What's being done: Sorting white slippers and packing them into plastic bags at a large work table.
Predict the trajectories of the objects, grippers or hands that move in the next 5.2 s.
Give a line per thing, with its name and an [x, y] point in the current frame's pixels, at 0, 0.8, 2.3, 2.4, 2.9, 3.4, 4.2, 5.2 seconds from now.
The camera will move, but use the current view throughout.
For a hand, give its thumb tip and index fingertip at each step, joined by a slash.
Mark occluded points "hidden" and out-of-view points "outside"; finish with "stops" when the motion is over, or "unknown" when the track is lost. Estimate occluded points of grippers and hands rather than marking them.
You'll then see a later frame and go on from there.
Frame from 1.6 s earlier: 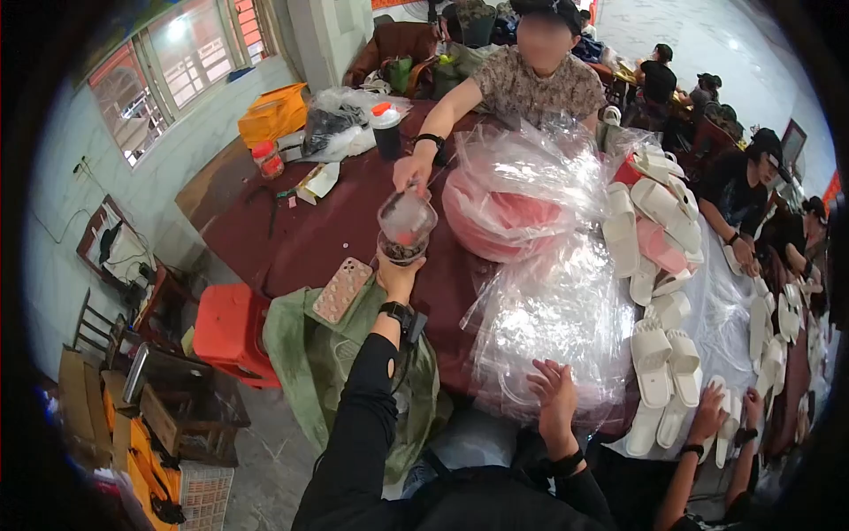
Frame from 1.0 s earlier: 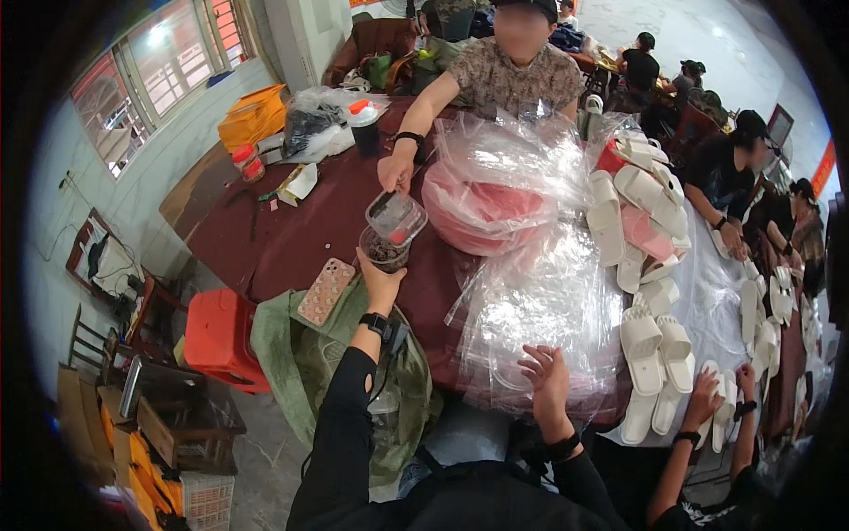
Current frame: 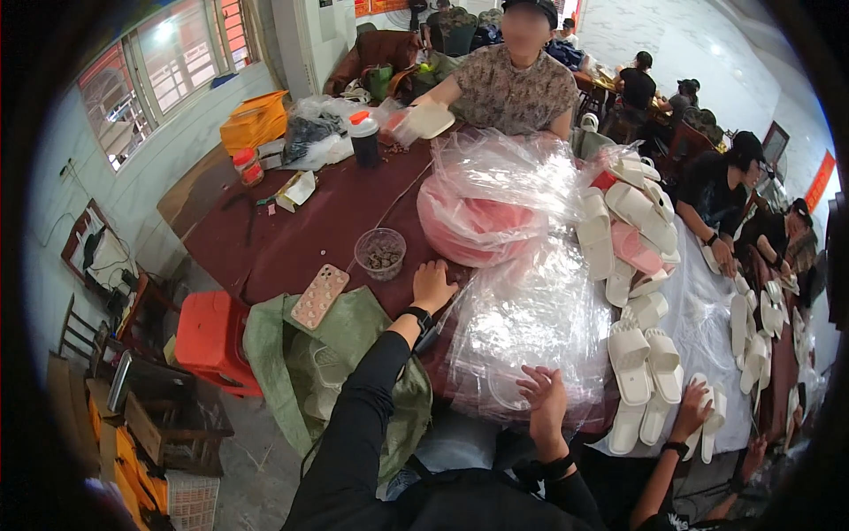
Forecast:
clear plastic snack cup: [381, 254] [387, 253] [365, 297] [359, 306] [366, 308] stops
clear round lid: [511, 385] [503, 389] [502, 394] [502, 394] [498, 397] [500, 396] [483, 375] [363, 301]
left hand: [453, 283]/[447, 278] [385, 245]/[378, 239] [340, 292]/[344, 289] [340, 301]/[340, 293] [361, 304]/[360, 295] [369, 306]/[371, 297] [374, 322]/[372, 315] [338, 287]/[333, 288]
right hand: [560, 372]/[538, 369] [553, 371]/[530, 370] [555, 375]/[531, 374] [554, 376]/[530, 374] [550, 377]/[526, 376] [549, 378]/[525, 377] [504, 360]/[498, 348] [351, 335]/[347, 311]

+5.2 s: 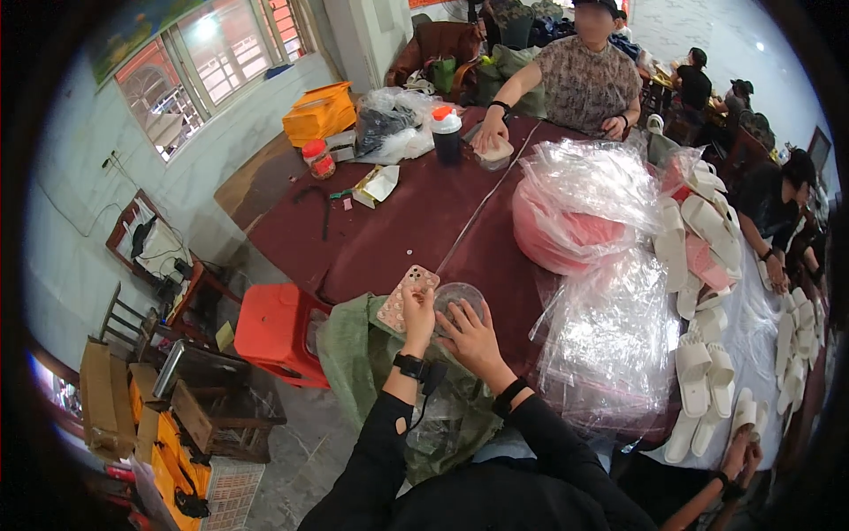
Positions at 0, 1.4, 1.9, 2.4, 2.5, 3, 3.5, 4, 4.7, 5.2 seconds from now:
clear round lid: [459, 305] [480, 311] stops
left hand: [429, 288]/[422, 289] [602, 505]/[624, 470] outside outside outside [655, 472]/[678, 437] [554, 409]/[556, 436] [455, 331]/[452, 319] [443, 357]/[429, 347] [519, 404]/[511, 376]
right hand: [442, 338]/[440, 314] outside outside outside outside outside [551, 434]/[561, 434] [557, 442]/[558, 427] [569, 432]/[574, 416] [582, 422]/[587, 406]

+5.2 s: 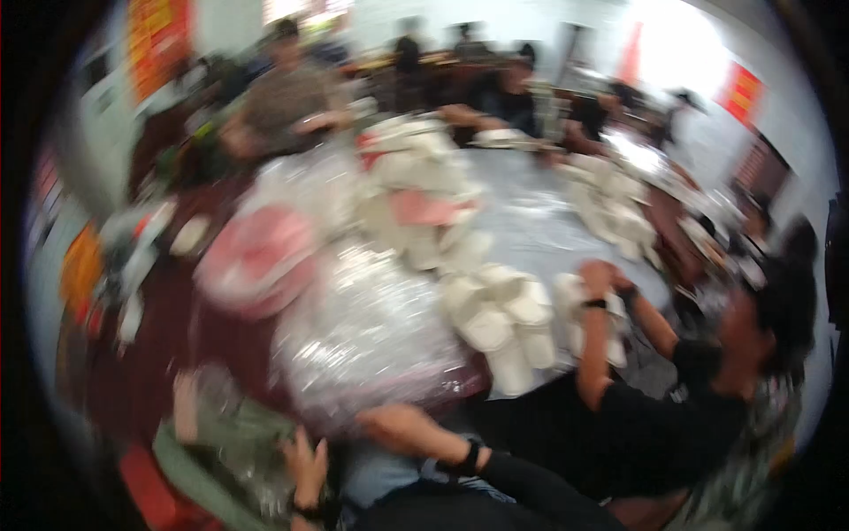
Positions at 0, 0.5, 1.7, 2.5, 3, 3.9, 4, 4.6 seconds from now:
left hand: [326, 445]/[301, 426] [328, 451]/[307, 435] [332, 430]/[299, 406] [266, 419]/[219, 415] [370, 404]/[360, 384] [368, 399]/[354, 381] stops
right hand: [373, 431]/[363, 417] [387, 430]/[374, 417] [480, 355]/[495, 333] [402, 414]/[399, 386] [392, 399]/[388, 374] [568, 270]/[616, 257] [563, 268]/[613, 254] [385, 374]/[384, 347]

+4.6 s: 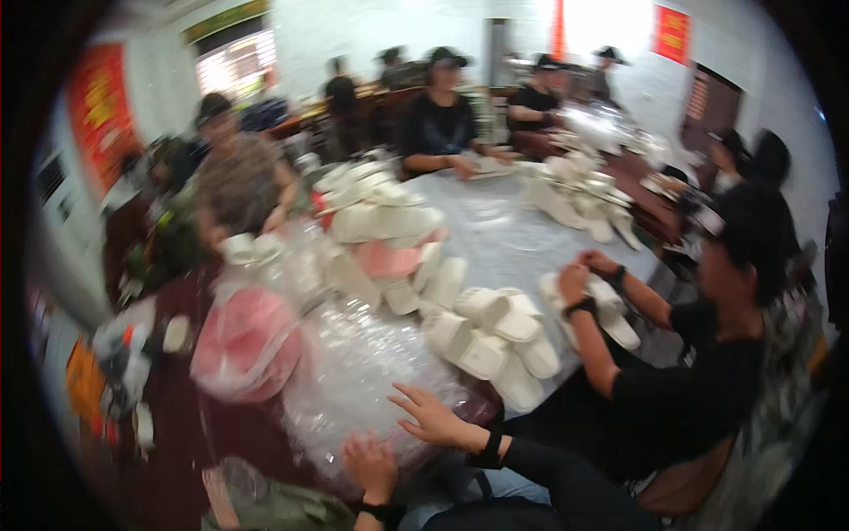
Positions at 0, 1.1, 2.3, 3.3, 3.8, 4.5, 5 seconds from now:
pair of white slippers: [483, 331] [483, 331] [483, 331] [481, 327] [452, 387] [439, 430] [421, 466]
left hand: [389, 448]/[371, 432] [391, 449]/[374, 432] [377, 443]/[364, 423] [351, 438]/[337, 420] [333, 399]/[333, 395] [354, 421]/[355, 414] [348, 420]/[352, 408]
right hand: [403, 420]/[395, 395] [414, 407]/[411, 375] [391, 442]/[383, 426] [472, 332]/[480, 325] [473, 395]/[462, 381] [469, 434]/[453, 426] [455, 473]/[432, 466]

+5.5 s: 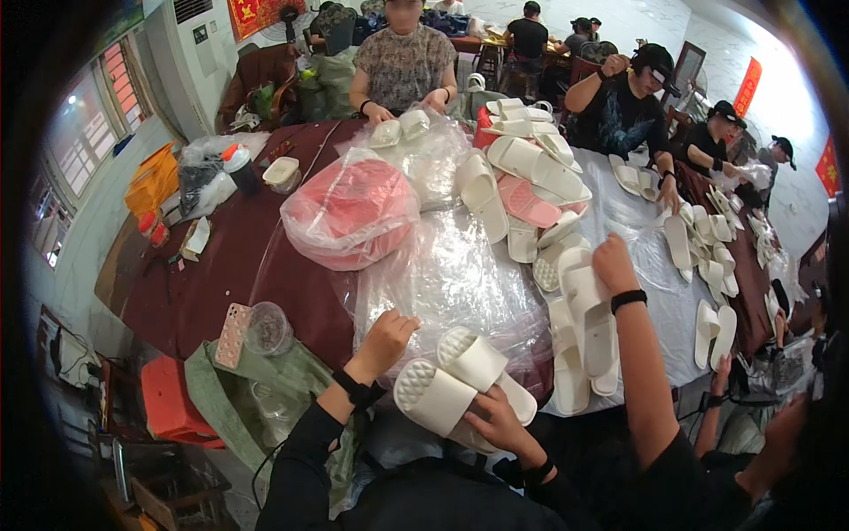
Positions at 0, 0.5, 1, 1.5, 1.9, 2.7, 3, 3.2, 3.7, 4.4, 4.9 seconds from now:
pair of white slippers: [460, 386] [446, 393] [469, 364] [451, 340] [450, 339] [438, 328] [448, 328] [451, 330] [450, 330] [468, 324] [481, 312]
clear plastic bag: [448, 295] [444, 293] [441, 301] [437, 305] [437, 307] [438, 309] [437, 312] [441, 313] [446, 314] [462, 304] [472, 291]
left hand: [407, 334]/[418, 324] [419, 335]/[425, 330] [420, 328]/[426, 319] [416, 334]/[422, 321] [419, 341]/[415, 318] [404, 346]/[392, 321] [403, 353]/[402, 329] [390, 328]/[385, 309] [371, 230]/[378, 231] [358, 210]/[369, 203] [356, 224]/[367, 220]
right hand: [465, 417]/[461, 396] [449, 418]/[441, 402] [448, 386]/[456, 376] [428, 359]/[438, 341] [431, 363]/[443, 345] [416, 337]/[427, 320] [441, 316]/[439, 326] [443, 322]/[441, 331] [446, 320]/[442, 332] [473, 318]/[459, 333] [498, 311]/[483, 312]

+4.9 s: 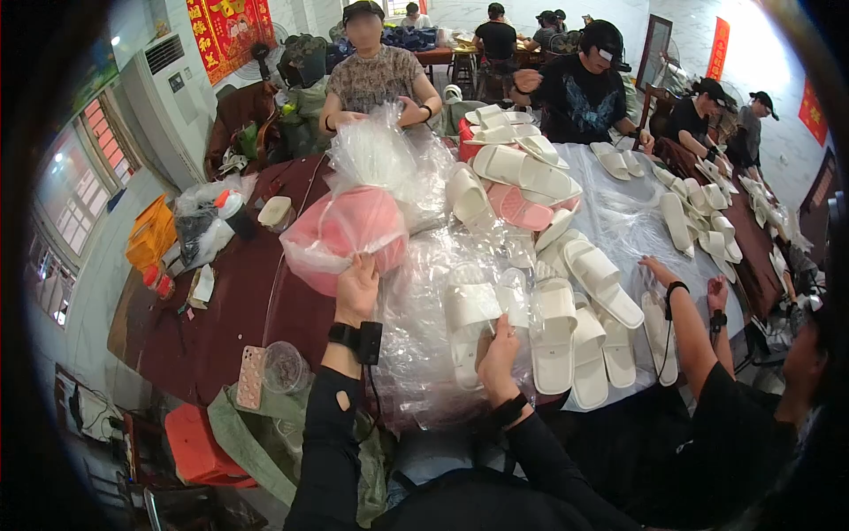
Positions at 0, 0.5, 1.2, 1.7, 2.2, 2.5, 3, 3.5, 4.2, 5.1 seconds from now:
pair of white slippers: [488, 323] [488, 344] [479, 341] [467, 337] [467, 337] [468, 353] [520, 362] [301, 472] hidden [300, 447]
clear plastic bag: [478, 303] [485, 316] [472, 338] [469, 336] [465, 345] [466, 364] [534, 375] [332, 476] hidden [310, 457]
green woven sack: [281, 445] [281, 445] [281, 445] [281, 445] [281, 445] [281, 445] [281, 445] [293, 437] [302, 448] [289, 456]
bundle of clear plastic bags: [374, 153] [374, 153] [374, 153] [374, 153] [374, 153] [374, 153] [374, 153] [374, 153] [374, 153] [430, 200]
left hand: [354, 255]/[364, 249] [405, 310]/[410, 299] [453, 400]/[458, 395] [448, 384]/[454, 386] [441, 386]/[452, 389] [467, 382]/[480, 380] [396, 439]/[404, 433] [286, 489]/[289, 490] [241, 436]/[214, 436] [482, 281]/[431, 252]
right hand: [505, 319]/[491, 323] [499, 344]/[486, 354] [466, 352]/[478, 332] [465, 388]/[465, 365] [476, 410]/[482, 380] [491, 426]/[525, 383] [548, 376]/[540, 357] [321, 469]/[299, 447] [424, 383]/[424, 361] [481, 251]/[514, 193]

